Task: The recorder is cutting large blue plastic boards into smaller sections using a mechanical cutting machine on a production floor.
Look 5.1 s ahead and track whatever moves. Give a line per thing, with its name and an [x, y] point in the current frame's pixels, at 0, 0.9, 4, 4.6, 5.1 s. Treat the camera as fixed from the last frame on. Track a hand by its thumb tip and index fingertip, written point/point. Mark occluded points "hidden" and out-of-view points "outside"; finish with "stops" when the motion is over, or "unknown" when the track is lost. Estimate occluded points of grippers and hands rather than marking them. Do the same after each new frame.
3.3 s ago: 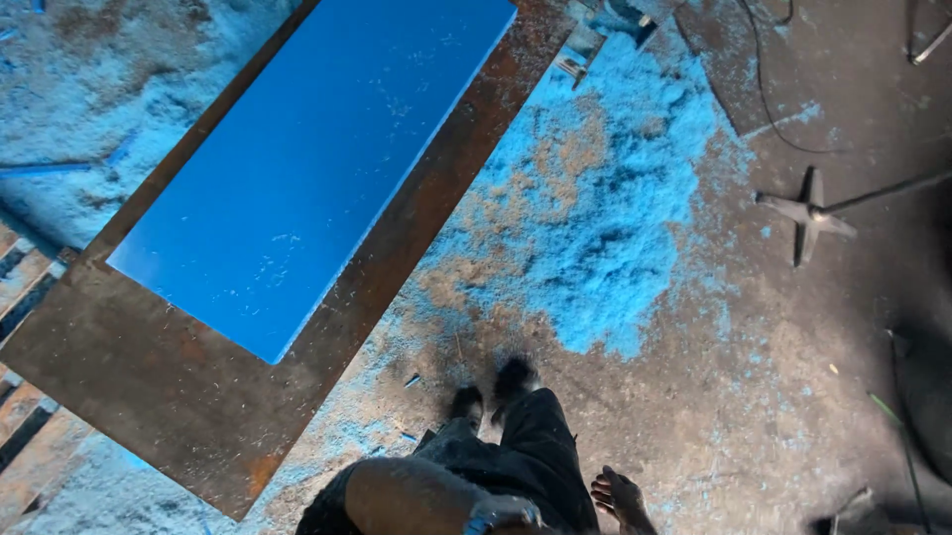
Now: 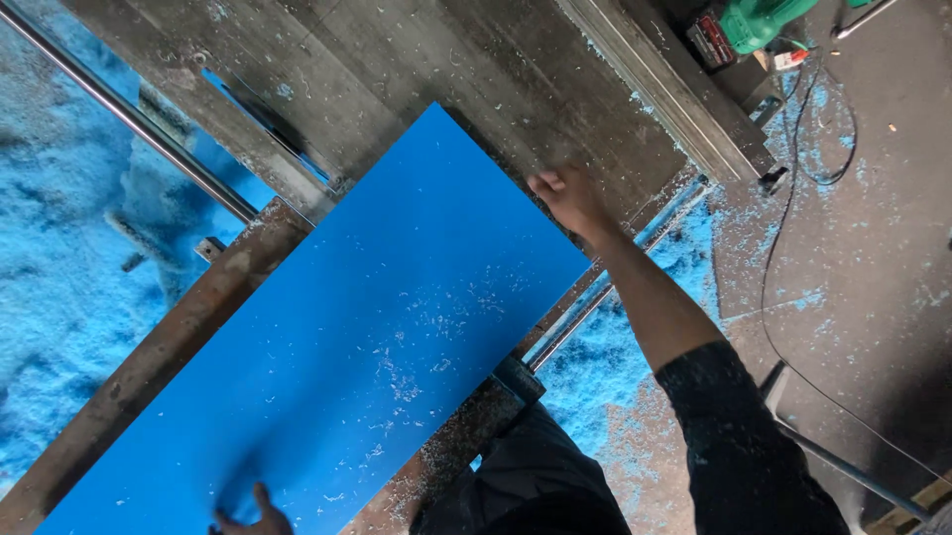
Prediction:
large blue plastic board: [320, 364] [318, 354] [321, 332] [318, 344] [316, 375]
rusty metal sliding saw table: [201, 461] [142, 513] [118, 497] outside outside
left hand: [271, 476]/[224, 497] [199, 529]/outside [194, 514]/[168, 526] [139, 530]/outside [166, 519]/outside
right hand: [530, 180]/[543, 191] [597, 335]/[598, 344] [614, 238]/[634, 289] [507, 280]/[536, 288] [528, 277]/[531, 287]

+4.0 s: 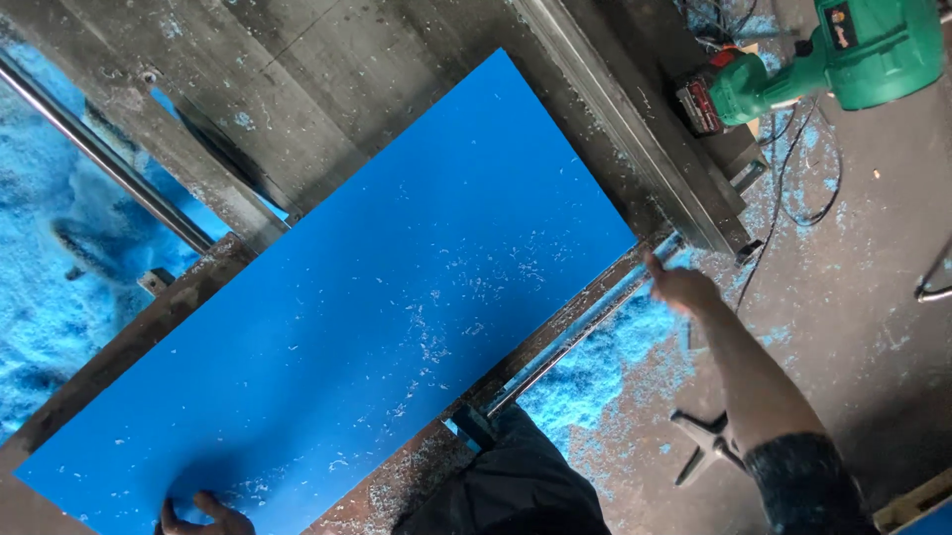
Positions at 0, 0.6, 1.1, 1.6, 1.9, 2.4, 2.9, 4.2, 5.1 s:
large blue plastic board: [339, 320] [349, 326] [337, 358] [331, 351] [331, 352] [326, 358] [324, 363] [334, 349] [319, 356]
rusty metal sliding saw table: [149, 461] outside outside outside outside outside outside outside outside
left hand: [193, 494]/[165, 504] [125, 508]/outside [152, 499]/[135, 529] [160, 492]/[139, 529] [163, 491]/[138, 529] [242, 515]/[168, 511] [310, 525]/[239, 503] [326, 502]/[255, 482] [326, 503]/[256, 481]
right hand: [647, 255]/[658, 307] [543, 283]/[563, 296] [560, 283]/[558, 294] [560, 276]/[558, 297] [562, 275]/[560, 301] [484, 369]/[513, 307] [489, 362]/[464, 320] [489, 358]/[473, 306] [490, 352]/[472, 302]

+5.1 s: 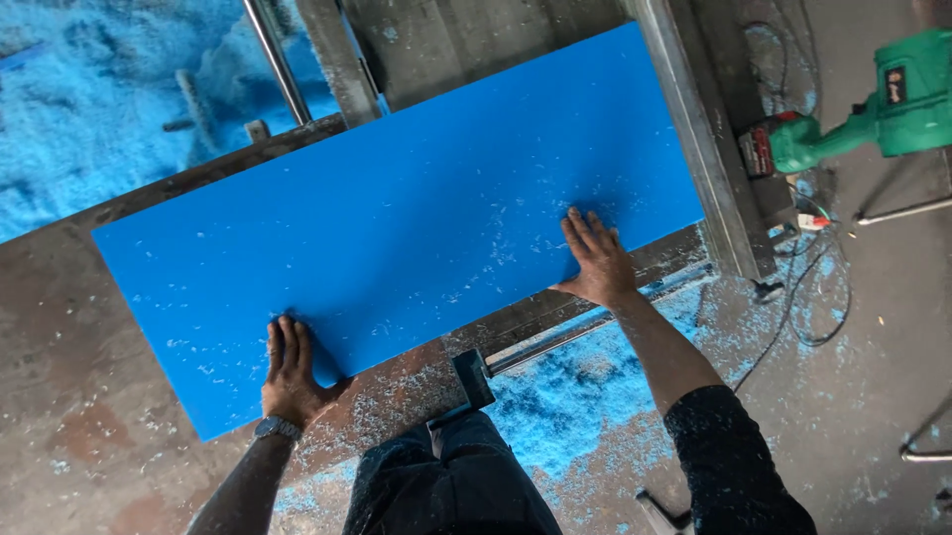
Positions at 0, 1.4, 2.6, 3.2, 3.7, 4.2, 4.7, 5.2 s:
large blue plastic board: [409, 226] [429, 221] [431, 217] [425, 220] [410, 210] [418, 222] [428, 221] [434, 229]
rusty metal sliding saw table: [149, 342] [138, 374] [138, 363] [145, 374] [214, 345] [160, 360] [135, 376] [143, 368]

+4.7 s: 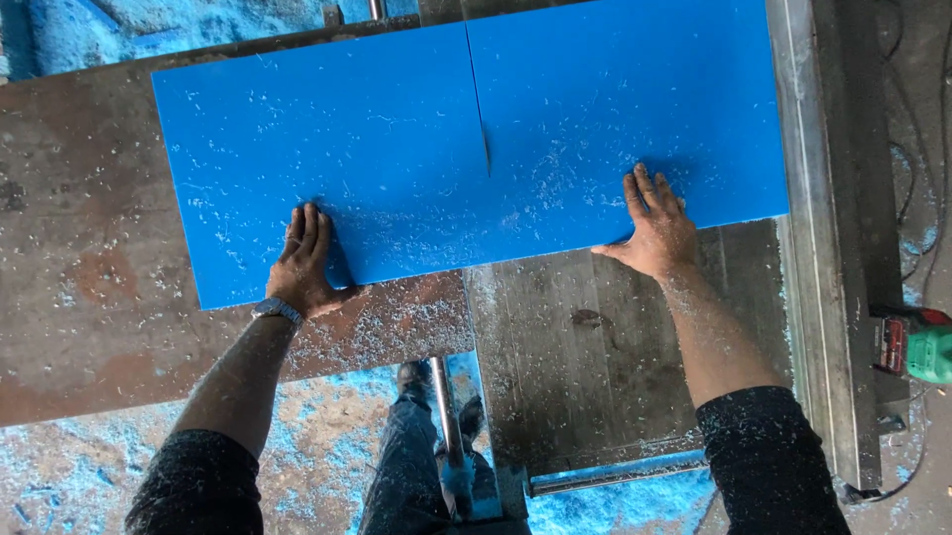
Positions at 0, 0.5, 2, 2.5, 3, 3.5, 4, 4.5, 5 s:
large blue plastic board: [479, 141] [483, 150] [308, 169] [288, 174] [265, 168] [285, 153] [239, 161] [203, 281] [403, 534]
rusty metal sliding saw table: [156, 235] [175, 237] [144, 271] outside outside outside stops
left hand: [361, 288]/[324, 215] [360, 291]/[324, 214] [333, 284]/[299, 212] [323, 293]/[288, 217] [278, 274]/[273, 222] [167, 30]/[159, 61] [38, 56]/[20, 100] [73, 232]/[104, 226] [248, 516]/[269, 460]
right hand: [599, 248]/[627, 178] [599, 251]/[628, 178] [679, 165]/[696, 157] unknown

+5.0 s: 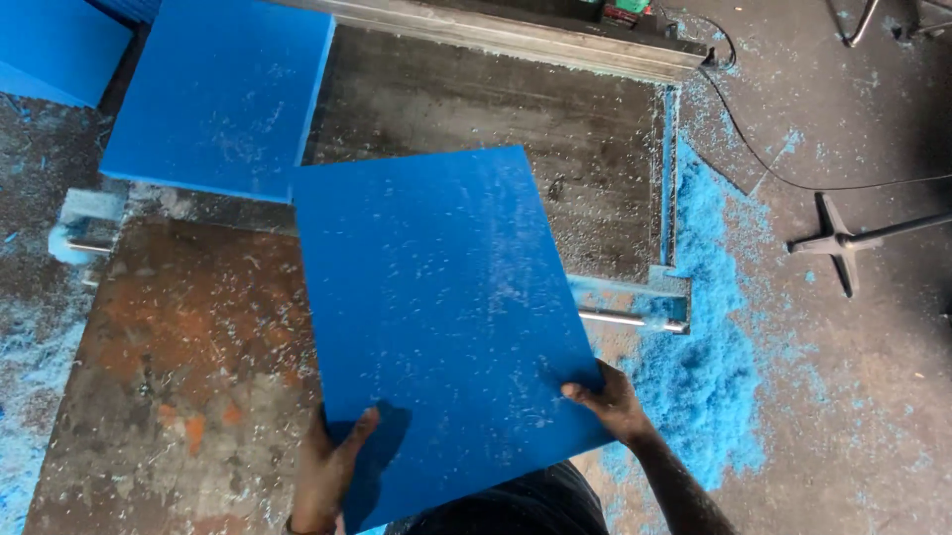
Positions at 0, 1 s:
large blue plastic board: [443, 327] [640, 170]
left hand: [370, 418]/[355, 406] [564, 266]/[563, 267]
right hand: [562, 394]/[567, 382] [684, 256]/[649, 264]

